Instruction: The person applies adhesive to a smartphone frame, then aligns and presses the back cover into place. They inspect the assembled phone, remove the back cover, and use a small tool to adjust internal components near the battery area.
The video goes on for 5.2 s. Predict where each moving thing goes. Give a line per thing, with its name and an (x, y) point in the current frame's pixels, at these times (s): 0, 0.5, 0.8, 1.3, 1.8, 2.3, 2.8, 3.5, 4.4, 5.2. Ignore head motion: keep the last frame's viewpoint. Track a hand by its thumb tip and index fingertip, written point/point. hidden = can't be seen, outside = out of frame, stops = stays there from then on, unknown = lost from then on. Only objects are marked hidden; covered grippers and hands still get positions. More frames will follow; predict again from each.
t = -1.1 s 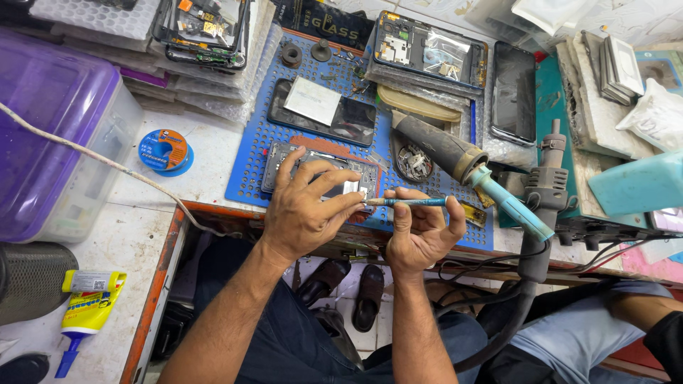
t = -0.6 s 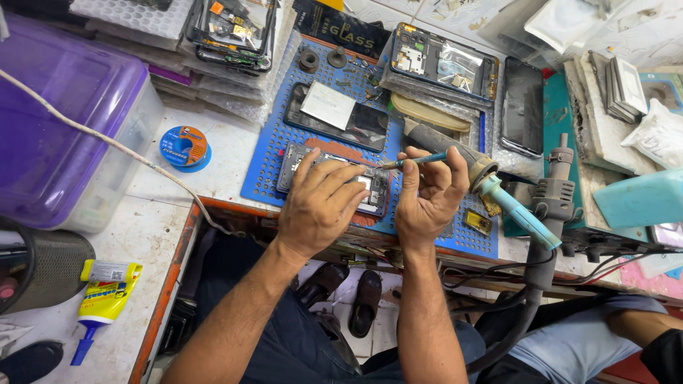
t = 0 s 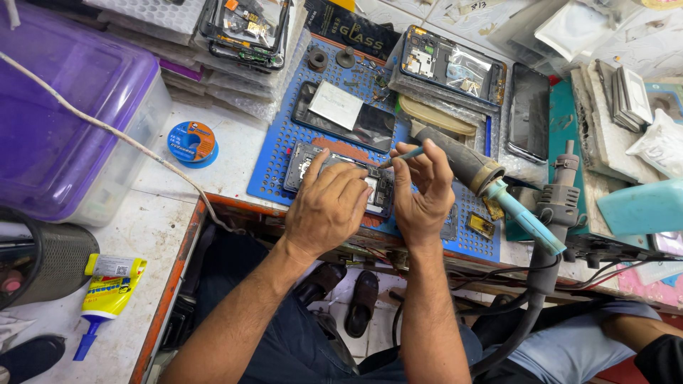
blue precision screwdriver: (406, 156) (402, 149) (397, 146) (397, 150) (403, 154) (399, 151) (425, 167) (414, 164) (409, 155) (426, 191)
right hand: (397, 163)/(430, 142) (385, 154)/(421, 125) (392, 153)/(418, 121) (391, 157)/(412, 130) (388, 157)/(424, 138) (391, 159)/(418, 137) (411, 174)/(455, 154) (400, 169)/(434, 153) (393, 173)/(430, 143) (415, 197)/(468, 181)

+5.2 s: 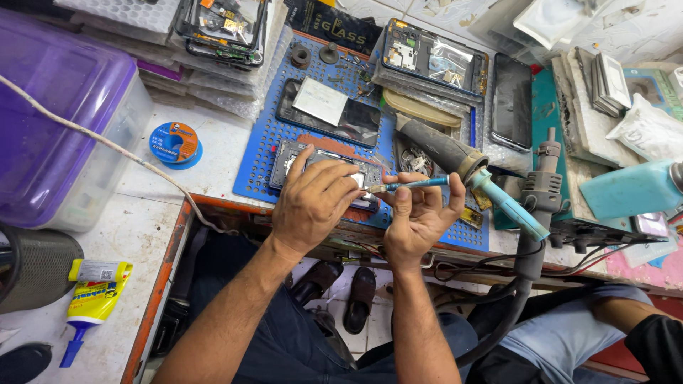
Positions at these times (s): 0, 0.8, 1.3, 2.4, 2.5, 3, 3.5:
blue precision screwdriver: (412, 185) (419, 163) (410, 156) (402, 149) (400, 147) (401, 145) (402, 154)
left hand: (360, 194)/(354, 187) (348, 196)/(359, 165) (344, 192)/(357, 166) stops
right hand: (401, 190)/(452, 173) (408, 172)/(452, 151) (401, 164)/(441, 144) (391, 154)/(422, 132) (391, 156)/(417, 131) (393, 155)/(419, 129) (387, 158)/(421, 140)

